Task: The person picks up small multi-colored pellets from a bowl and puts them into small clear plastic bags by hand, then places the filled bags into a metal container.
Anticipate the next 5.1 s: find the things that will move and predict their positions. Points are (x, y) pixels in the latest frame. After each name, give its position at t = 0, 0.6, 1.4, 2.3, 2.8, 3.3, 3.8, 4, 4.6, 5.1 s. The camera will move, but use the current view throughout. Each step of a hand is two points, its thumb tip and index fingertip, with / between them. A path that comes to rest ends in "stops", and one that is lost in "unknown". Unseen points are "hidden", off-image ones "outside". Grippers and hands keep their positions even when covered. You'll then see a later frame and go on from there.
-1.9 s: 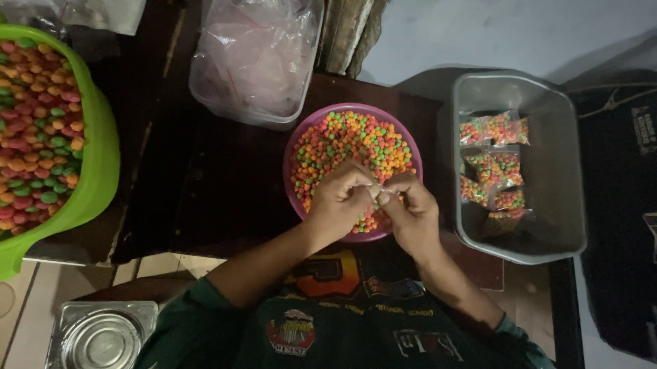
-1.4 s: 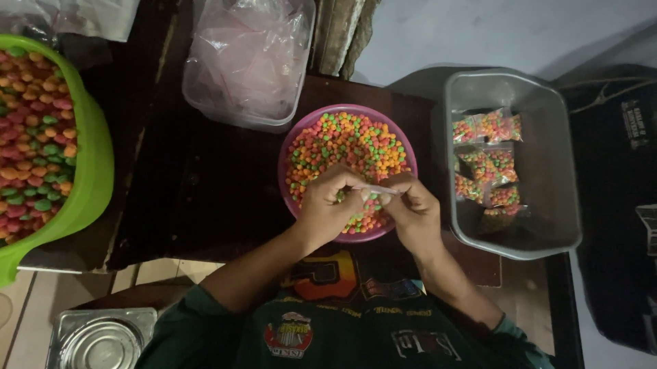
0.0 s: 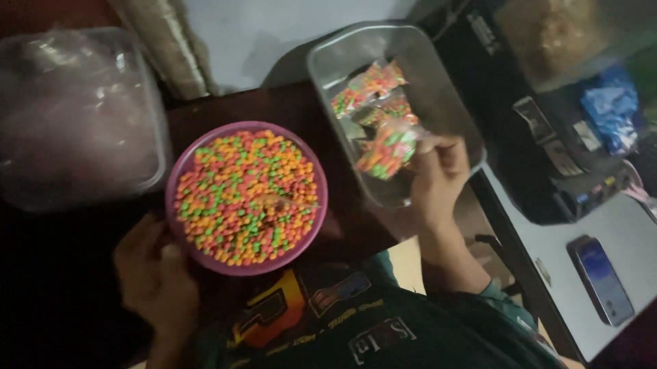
small clear bag filled with pellets: (388, 151) (408, 160) (408, 148) stops
small clear plastic bag: hidden hidden hidden hidden (62, 135) (141, 198) (280, 274) (267, 252) (269, 219) (262, 209)
left hand: (169, 244)/(160, 227) (167, 252)/(158, 242) (166, 247)/(148, 232) (98, 154)/(82, 137) (89, 148)/(73, 143) (124, 199)/(124, 197) (267, 247)/(270, 240) (258, 235)/(255, 242) (277, 232)/(267, 215) (261, 218)/(261, 222)
right hand: (424, 144)/(426, 149) (429, 161)/(429, 156) (371, 175)/(361, 165) (330, 234)/(323, 231) (329, 235)/(323, 232) (306, 242)/(294, 239) (272, 243)/(261, 233) (274, 247)/(279, 241) (268, 223)/(272, 222) (268, 202)/(279, 199)

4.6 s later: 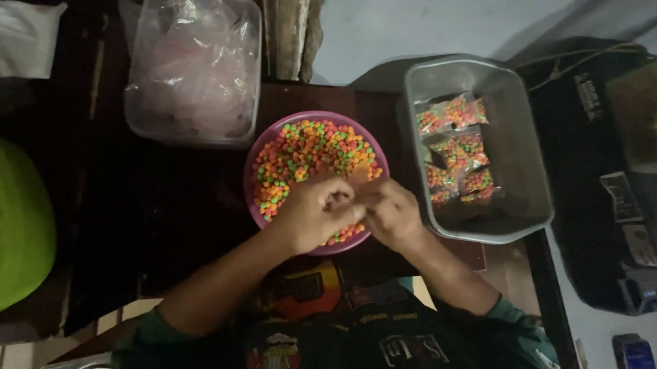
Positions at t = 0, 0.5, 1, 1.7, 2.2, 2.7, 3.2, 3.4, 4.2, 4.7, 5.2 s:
small clear plastic bag: (356, 200) (355, 188) (343, 206) (347, 213) (343, 212) (344, 211) (335, 217) (340, 209) (352, 210) (345, 218) (347, 222)
left hand: (359, 213)/(351, 197) (350, 197)/(348, 201) (344, 199)/(346, 202) (351, 200)/(347, 207) (341, 208)/(339, 209) (340, 209)/(336, 209) (344, 208)/(340, 213) (336, 203)/(336, 211) (357, 199)/(344, 200) (347, 206)/(343, 204) (352, 211)/(360, 190)
right hand: (357, 203)/(359, 204) (364, 184)/(375, 185) (355, 203)/(349, 196) (353, 204)/(346, 197) (351, 206)/(347, 205) (354, 204)/(345, 201) (349, 205)/(349, 205) (347, 208)/(344, 204) (355, 207)/(357, 212) (351, 220)/(347, 225) (333, 246)/(330, 229)

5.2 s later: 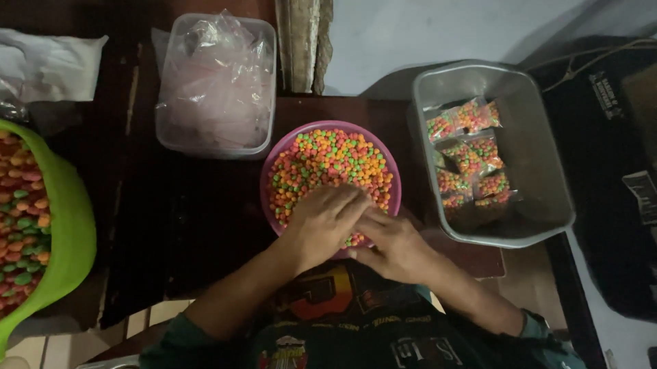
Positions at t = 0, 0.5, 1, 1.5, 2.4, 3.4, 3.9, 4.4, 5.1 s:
small clear plastic bag: (359, 223) (357, 232) (297, 197) (276, 195) (236, 212) (308, 201) (328, 191) (341, 199) (284, 198)
small clear plastic spoon: hidden hidden (358, 201) (349, 197) (287, 180) (358, 203) (356, 194) (350, 190) (359, 212)
left hand: (364, 213)/(371, 193) (355, 235)/(368, 197) (329, 208)/(302, 172) (299, 202)/(277, 170) (257, 207)/(237, 186) (316, 203)/(305, 179) (335, 203)/(322, 181) (359, 224)/(340, 181) (312, 204)/(286, 171)
right hand: (347, 246)/(343, 230) (341, 249)/(352, 244) (377, 212)/(379, 210) (373, 193)/(377, 202) (311, 180)/(304, 184) (376, 200)/(374, 195) (379, 194)/(367, 185) (362, 195)/(353, 188) (378, 231)/(382, 231)

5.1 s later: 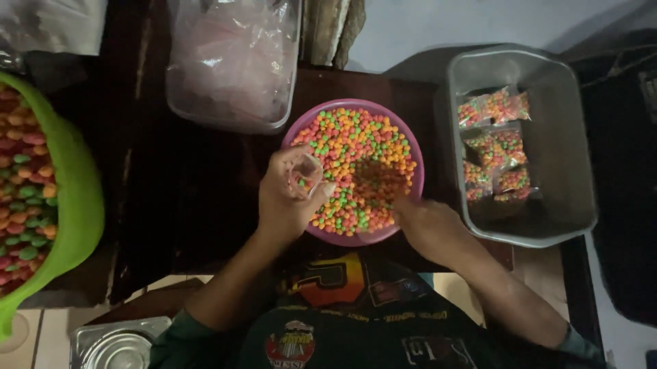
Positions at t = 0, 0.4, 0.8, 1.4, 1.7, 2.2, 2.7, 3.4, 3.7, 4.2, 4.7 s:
small clear plastic bag: (304, 178) (315, 182) (328, 174) (359, 181) (321, 179) (334, 173) (364, 185) (316, 167) (330, 172) (364, 181) (324, 174)
small clear plastic spoon: (378, 198) (380, 180) (369, 181) (377, 173) (381, 178) (373, 185) (371, 183) (368, 179) (369, 177) (378, 178) (388, 165)
left hand: (334, 187)/(307, 150) (339, 189)/(317, 154) (328, 178)/(324, 154) (358, 190)/(357, 154) (345, 188)/(324, 150) (337, 184)/(330, 158) (365, 192)/(365, 165) (338, 175)/(312, 140) (342, 178)/(330, 152) (368, 193)/(358, 163) (348, 185)/(327, 151)
right hand: (397, 219)/(401, 219) (389, 186)/(395, 186) (389, 179)/(383, 180) (409, 186)/(407, 190) (404, 184)/(404, 189) (396, 184)/(390, 180) (382, 185)/(377, 181) (381, 185)/(381, 180) (390, 182)/(387, 177) (399, 181)/(396, 177) (413, 172)/(410, 174)

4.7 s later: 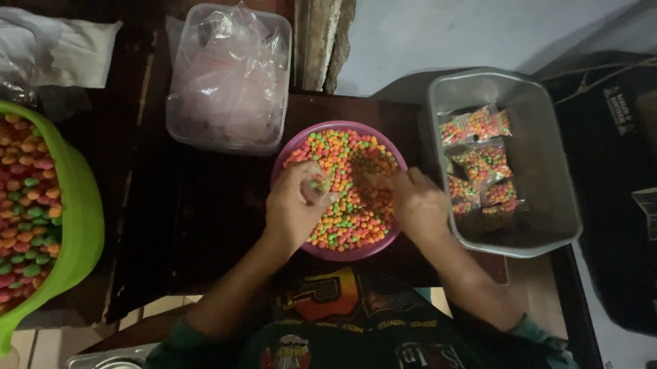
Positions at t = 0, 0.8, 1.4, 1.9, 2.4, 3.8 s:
small clear plastic bag: (316, 190) (335, 189) (339, 193) (303, 190) (313, 190) (321, 178)
small clear plastic spoon: (378, 180) (373, 189) (384, 182) (356, 199) (360, 190) (360, 177)
left hand: (340, 200)/(318, 168) (340, 199)/(332, 176) (352, 199)/(344, 169) (327, 198)/(300, 160) (335, 200)/(313, 163) (337, 187)/(322, 154)
right hand: (402, 186)/(399, 188) (391, 187)/(388, 183) (412, 190)/(408, 189) (373, 202)/(369, 203) (374, 194)/(370, 185) (383, 179)/(369, 172)

